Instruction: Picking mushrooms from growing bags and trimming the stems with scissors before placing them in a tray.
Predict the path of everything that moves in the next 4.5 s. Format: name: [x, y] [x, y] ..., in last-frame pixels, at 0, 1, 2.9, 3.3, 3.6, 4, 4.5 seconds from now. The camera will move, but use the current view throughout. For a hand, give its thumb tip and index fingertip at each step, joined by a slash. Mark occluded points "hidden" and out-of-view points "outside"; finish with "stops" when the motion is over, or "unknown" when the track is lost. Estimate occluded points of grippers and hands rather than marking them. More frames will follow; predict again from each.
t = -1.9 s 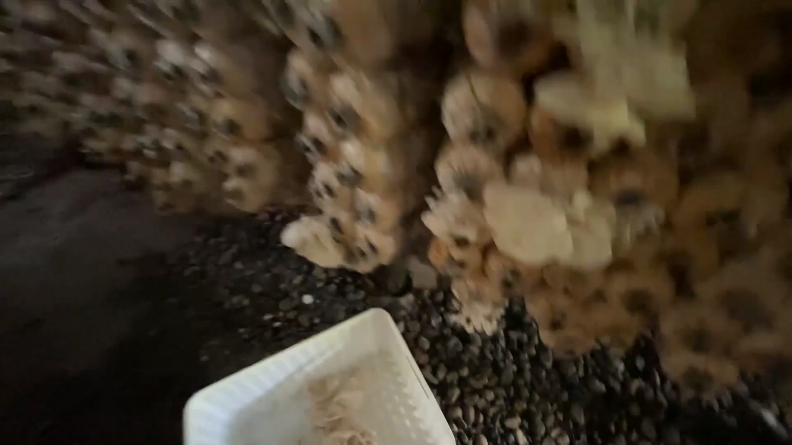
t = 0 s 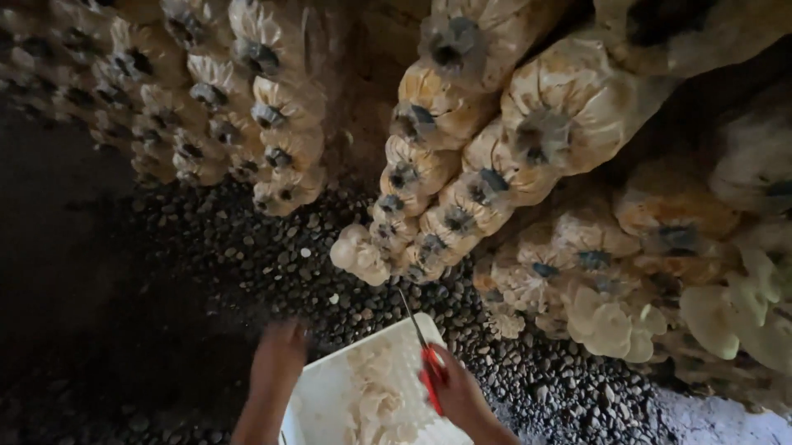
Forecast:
cream oyster mushroom cluster: [359, 253] [374, 267] [341, 400] [329, 392] outside [303, 396] [363, 412]
red-handled scissors: [426, 352] [391, 306] hidden outside outside outside outside
left hand: [322, 327]/[313, 334] [378, 254]/[379, 247] [349, 424]/[331, 429] outside outside outside outside
right hand: [426, 377]/[428, 350] [390, 315]/[386, 301] unknown

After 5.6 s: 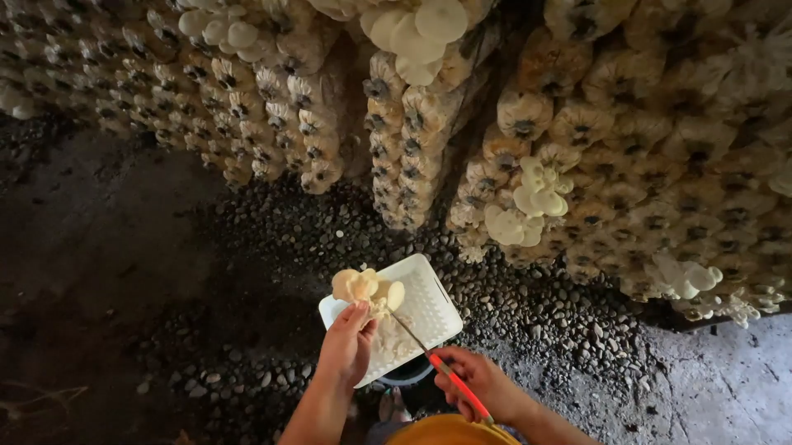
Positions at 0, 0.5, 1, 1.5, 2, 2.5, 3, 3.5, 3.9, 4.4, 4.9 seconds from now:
cream oyster mushroom cluster: [368, 290] [370, 299] [381, 306] [375, 308] [376, 306] [363, 299] [383, 286] [387, 264] [374, 275] [359, 281] [363, 279]
red-handled scissors: [436, 361] [432, 361] [433, 368] [448, 354] [434, 360] [453, 359] [460, 382] [460, 362] [436, 369] [417, 368] [412, 361]
left hand: [362, 302]/[368, 304] [366, 312]/[369, 313] [377, 321]/[381, 323] [372, 324]/[375, 328] [370, 324]/[379, 319] [357, 320]/[360, 310] [377, 299]/[375, 291] [383, 282]/[387, 281] [366, 289]/[373, 285] [359, 295]/[360, 284] [359, 292]/[365, 285]
right hand: [439, 378]/[429, 361] [430, 388]/[427, 358] [430, 393]/[426, 363] [444, 364]/[438, 370] [431, 372]/[424, 370] [451, 361]/[448, 378] [462, 380]/[453, 365] [465, 378]/[453, 364] [437, 400]/[431, 366] [417, 389]/[409, 367] [409, 381]/[403, 358]

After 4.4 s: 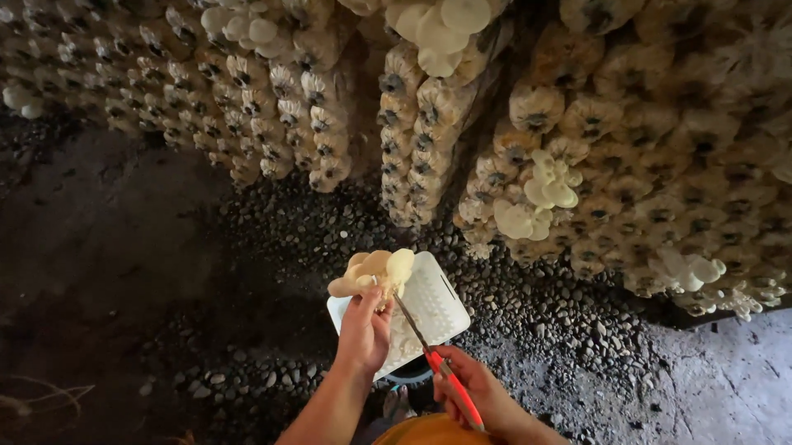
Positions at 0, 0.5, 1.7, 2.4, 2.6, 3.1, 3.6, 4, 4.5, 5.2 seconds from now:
cream oyster mushroom cluster: [375, 273] [379, 271] [384, 268] [382, 265] [385, 263] [386, 262] [393, 262] [417, 255] [395, 268] [384, 280]
red-handled scissors: [434, 358] [429, 352] [445, 352] [447, 347] [451, 345] [449, 345] [496, 361] [525, 365] [455, 355] [434, 349]
left hand: [376, 287]/[376, 277] [376, 285]/[380, 278] [383, 277]/[383, 271] [379, 274]/[382, 269] [382, 271]/[386, 267] [387, 270]/[389, 266] [394, 269]/[397, 266] [413, 264]/[417, 264] [394, 282]/[392, 279] [381, 290]/[382, 290]
right hand: [435, 378]/[426, 358] [427, 371]/[419, 349] [439, 374]/[438, 339] [441, 368]/[437, 336] [447, 367]/[440, 338] [448, 368]/[439, 339] [497, 362]/[481, 349] [522, 363]/[504, 350] [449, 362]/[441, 362] [423, 354]/[425, 363]

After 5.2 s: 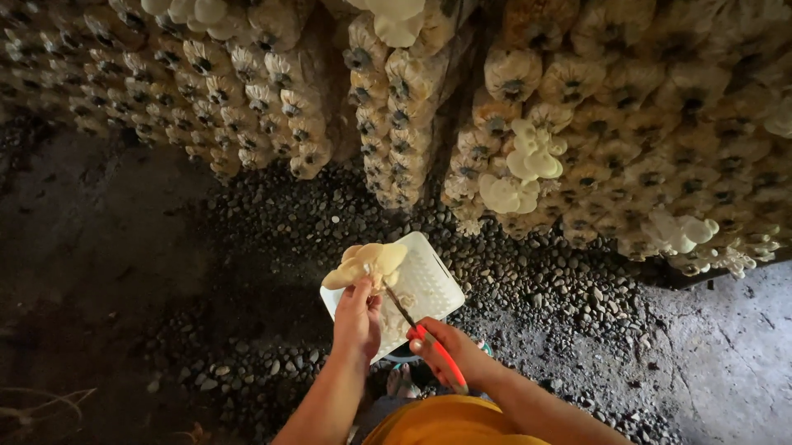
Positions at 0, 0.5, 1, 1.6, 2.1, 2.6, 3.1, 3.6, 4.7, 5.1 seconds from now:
left hand: [365, 277]/[367, 276] [364, 277]/[370, 275] [361, 272]/[368, 271] [365, 276]/[375, 283] [361, 279]/[366, 288] [350, 280]/[353, 283] [356, 280]/[359, 278] [359, 280]/[365, 276] [365, 288]/[366, 288] [370, 286]/[374, 284]
right hand: [409, 339]/[413, 347] [412, 335]/[416, 343] [418, 344]/[421, 336] [415, 352]/[425, 326] [404, 355]/[411, 340] [410, 346]/[416, 347] [410, 342]/[411, 344] [411, 341]/[407, 342] [407, 351]/[410, 356] [408, 349]/[422, 354]

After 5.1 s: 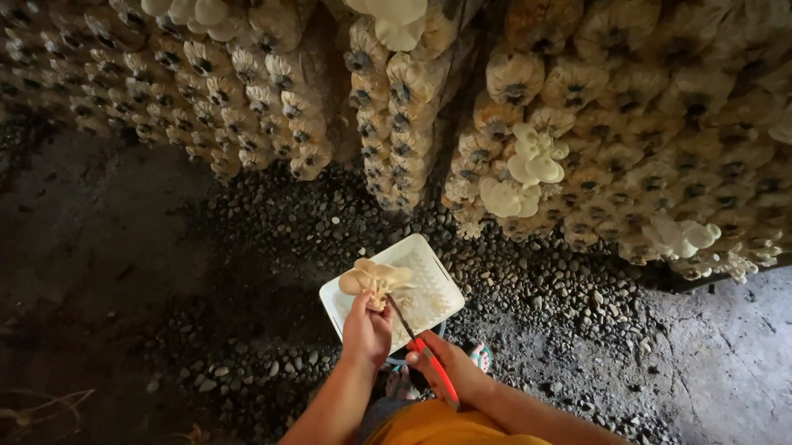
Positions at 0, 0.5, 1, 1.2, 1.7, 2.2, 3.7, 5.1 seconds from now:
right hand: [407, 353]/[420, 358] [410, 359]/[420, 359] [410, 352]/[421, 357] [408, 355]/[422, 360] [408, 339]/[419, 353] [409, 345]/[419, 357] [411, 344]/[426, 354] [421, 342]/[421, 357]

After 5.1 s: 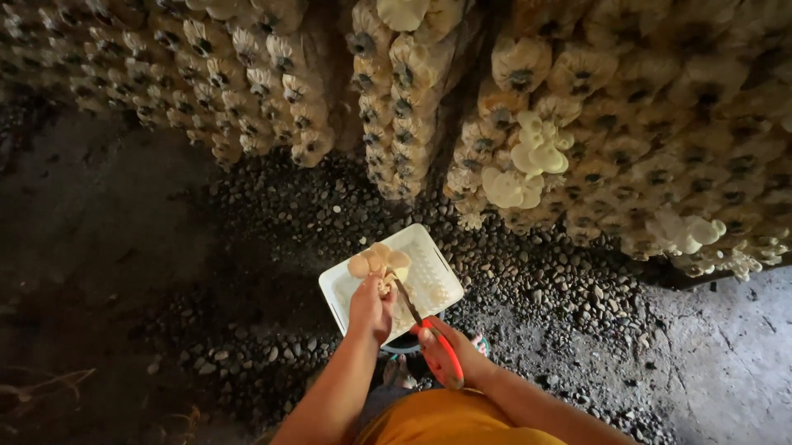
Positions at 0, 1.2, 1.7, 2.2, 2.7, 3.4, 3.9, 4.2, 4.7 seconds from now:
cream oyster mushroom cluster: [376, 263] [364, 267] [372, 264] [353, 265] [353, 270] [377, 266] [381, 261] [386, 263] [394, 273]
red-handled scissors: [423, 325] [419, 332] [419, 328] [443, 310] [433, 333] [421, 330] [421, 330] [423, 333] [416, 327]
left hand: [377, 272]/[382, 273] [363, 273]/[365, 274] [375, 274]/[383, 280] [358, 273]/[362, 275] [354, 284]/[354, 289] [362, 279]/[365, 286] [360, 274]/[376, 277] [364, 275]/[385, 283] [379, 274]/[385, 282]
right hand: [418, 329]/[418, 345] [416, 329]/[409, 344] [421, 323]/[410, 337] [431, 318]/[429, 313] [422, 351]/[417, 313] [413, 358]/[416, 320] [413, 353]/[415, 313] [415, 350]/[418, 311] [405, 341]/[409, 319]

